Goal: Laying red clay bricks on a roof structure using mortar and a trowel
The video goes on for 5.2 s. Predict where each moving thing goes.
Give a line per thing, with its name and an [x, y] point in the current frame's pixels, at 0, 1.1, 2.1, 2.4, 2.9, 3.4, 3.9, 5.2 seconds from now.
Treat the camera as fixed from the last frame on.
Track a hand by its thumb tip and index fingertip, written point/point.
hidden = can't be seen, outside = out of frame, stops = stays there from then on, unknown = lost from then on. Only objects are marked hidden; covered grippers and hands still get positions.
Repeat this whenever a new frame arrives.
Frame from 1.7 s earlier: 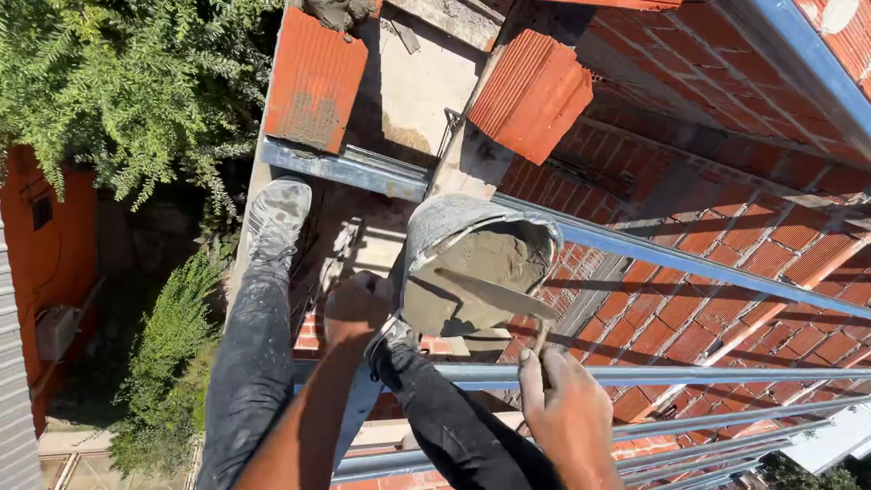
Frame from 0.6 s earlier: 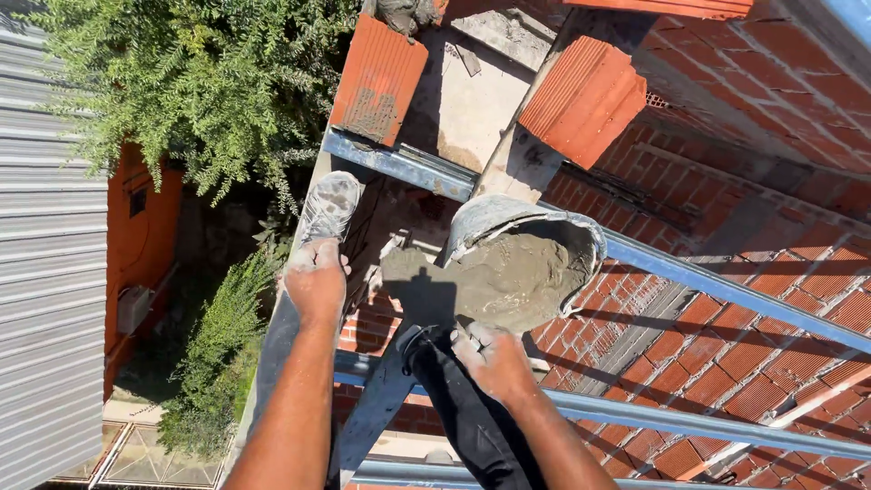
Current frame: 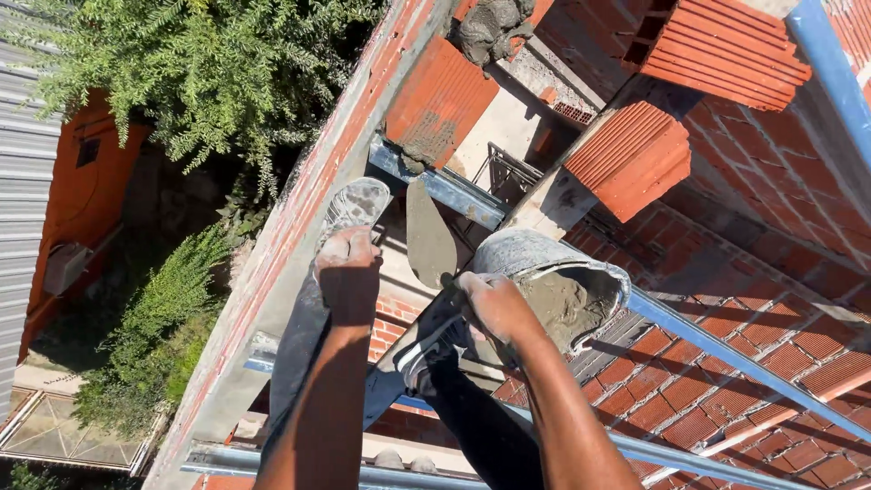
steel trowel with wooden handle: [433, 252] [447, 215] [443, 207] [435, 180] [413, 115] [373, 96] [364, 92] [499, 300]
left hand: [362, 234]/[366, 235] [380, 228]/[386, 222] [375, 224]/[383, 217] [372, 218]/[378, 212] [389, 212]/[399, 205] [416, 200]/[434, 194] [414, 193]/[429, 184] [456, 287]/[449, 285]
right hand: [462, 286]/[462, 310] [437, 248]/[446, 259] [434, 249]/[444, 258] [454, 231]/[463, 244] [458, 190]/[463, 161] [414, 56]/[422, 52] [385, 34]/[398, 30] [473, 358]/[473, 369]

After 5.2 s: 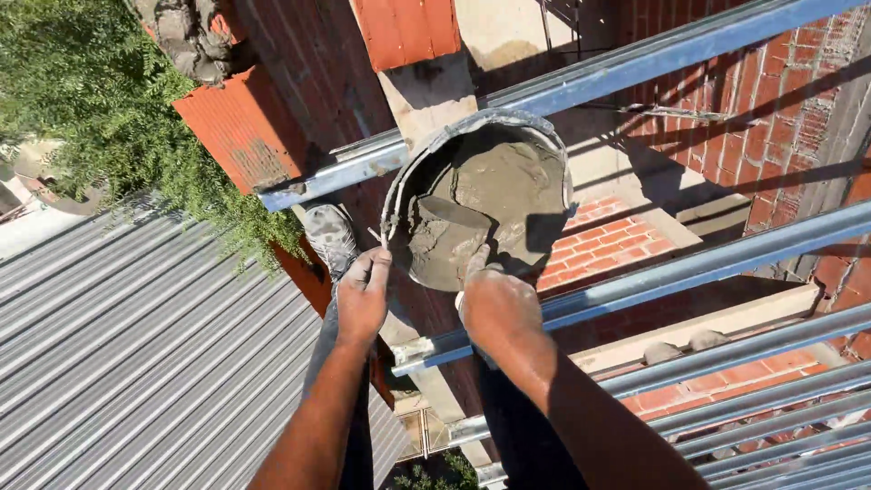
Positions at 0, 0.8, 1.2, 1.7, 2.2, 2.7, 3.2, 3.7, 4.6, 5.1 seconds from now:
steel trowel with wooden handle: [463, 218] [433, 234] [489, 228] [473, 230] [459, 234] [460, 237] [474, 243] [477, 239] [480, 263] [487, 263]
left hand: [385, 254]/[389, 253] [382, 252]/[383, 252] [326, 251]/[334, 243] unknown
right hand: [472, 292]/[487, 299] [428, 283]/[425, 284] [473, 293]/[477, 307] [457, 298]/[470, 297] [452, 298]/[459, 292] [455, 293]/[477, 280] [461, 300]/[472, 300] [461, 304]/[470, 298] [502, 348]/[495, 311] [482, 332]/[490, 320]

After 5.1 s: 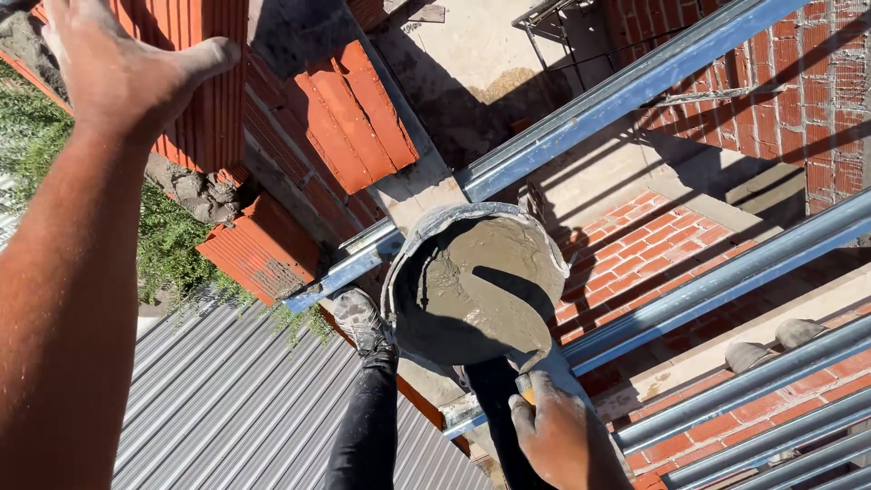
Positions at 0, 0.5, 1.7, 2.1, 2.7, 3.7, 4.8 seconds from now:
steel trowel with wooden handle: [509, 323] [500, 307] [510, 314] [507, 313] [499, 315] [499, 316] [524, 300]
long ribbed red clay brick: [191, 75] [60, 265] [114, 133] [134, 141] [142, 151] [141, 144] [128, 151]
left hand: [227, 55]/outside [66, 314]/[107, 277] [172, 142]/[51, 149] [191, 146]/[64, 153] [193, 151]/[67, 152] [200, 147]/[71, 147] [204, 168]/[83, 114]
right hand: [517, 397]/[524, 380] [506, 384]/[522, 363] [529, 404]/[532, 371] [520, 398]/[535, 390] [514, 402]/[525, 397] [511, 403]/[524, 393] [519, 366]/[533, 403]

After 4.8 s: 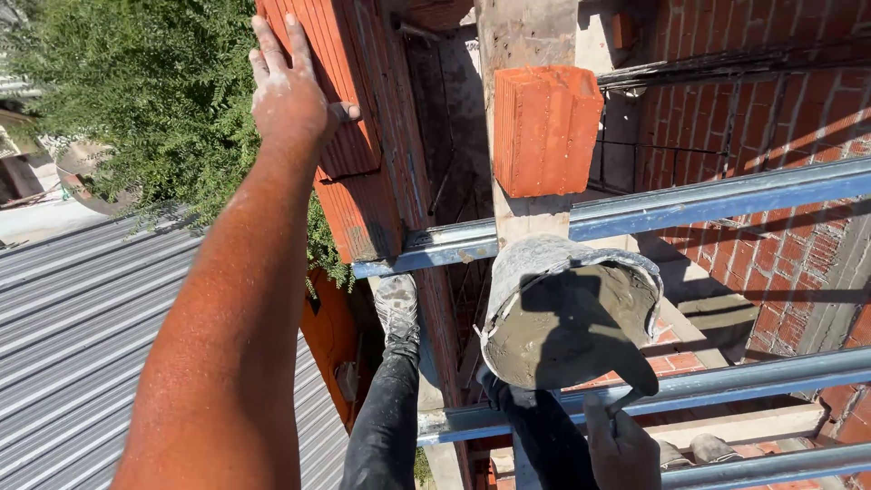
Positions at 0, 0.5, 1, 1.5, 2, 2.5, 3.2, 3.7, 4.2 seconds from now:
steel trowel with wooden handle: [615, 347] [562, 199] outside outside outside [429, 76] [408, 129] outside [496, 187]
long ribbed red clay brick: [324, 68] [313, 50] [303, 39] [304, 49] [298, 33] [304, 37] [324, 40] [326, 36] [316, 38]
left hand: [365, 111]/[292, 14] [325, 102]/[310, 38] [329, 94]/[308, 32] [363, 139]/[308, 39] [358, 133]/[308, 42] [368, 138]/[305, 37] [354, 85]/outside [360, 95]/outside [348, 93]/outside
right hand: [595, 404]/[594, 442] [476, 189]/[464, 165] outside outside outside [403, 129]/[415, 150] [400, 155]/[400, 163] [386, 5]/[378, 18] [474, 293]/[463, 290]

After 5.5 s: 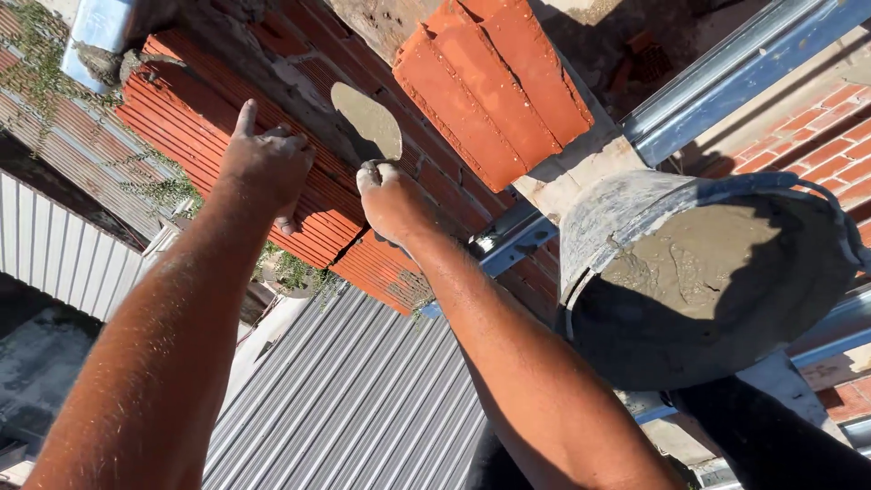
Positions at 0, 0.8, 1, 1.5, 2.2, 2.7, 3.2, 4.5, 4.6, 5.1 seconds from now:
steel trowel with wooden handle: [369, 129] [359, 241] [670, 387] [626, 315] [389, 289] [334, 232] [361, 219] [352, 209] [359, 214] [364, 220]
long ribbed red clay brick: [238, 150] [276, 239] stops
left hand: [285, 187]/[313, 163] [300, 203]/[307, 167] [403, 269]/[371, 216] [535, 369]/[521, 340] [405, 361]/[401, 345] [515, 393]/[518, 369] [479, 355]/[498, 362] [467, 358]/[480, 360] [466, 359]/[478, 359] [464, 369]/[470, 362]
right hand: [360, 179]/[369, 182] [403, 386]/[396, 353] outside/[647, 486] [634, 341]/[625, 365] [410, 354]/[422, 365] [407, 266]/[427, 249] [425, 255]/[430, 219] [420, 245]/[414, 214] stops

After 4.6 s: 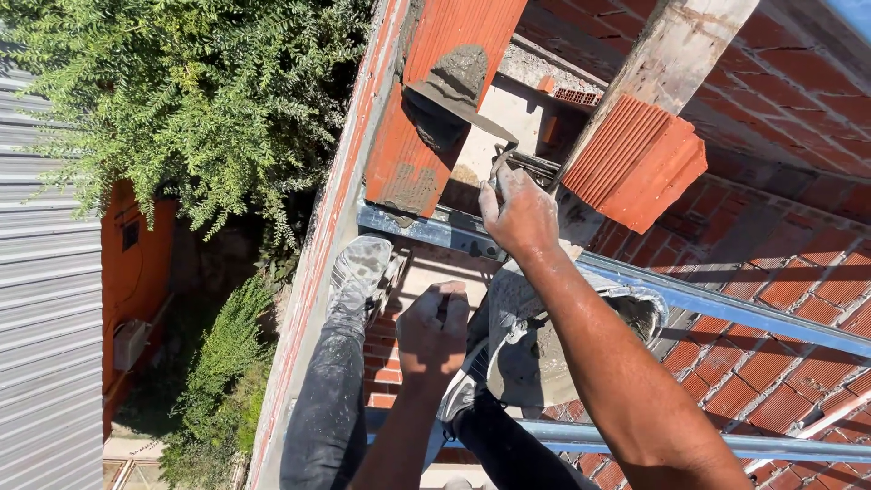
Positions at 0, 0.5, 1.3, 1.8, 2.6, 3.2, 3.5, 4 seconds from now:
steel trowel with wooden handle: [470, 114] [466, 122] [454, 122] [455, 118] [464, 115] [467, 123] [515, 73] [471, 127]
right hand: [486, 187]/[498, 166] [481, 190]/[492, 169] [472, 186]/[480, 186] [467, 180]/[480, 174] [472, 183]/[487, 183] [483, 186]/[498, 184] [504, 144]/[517, 145] [509, 162]/[526, 175]

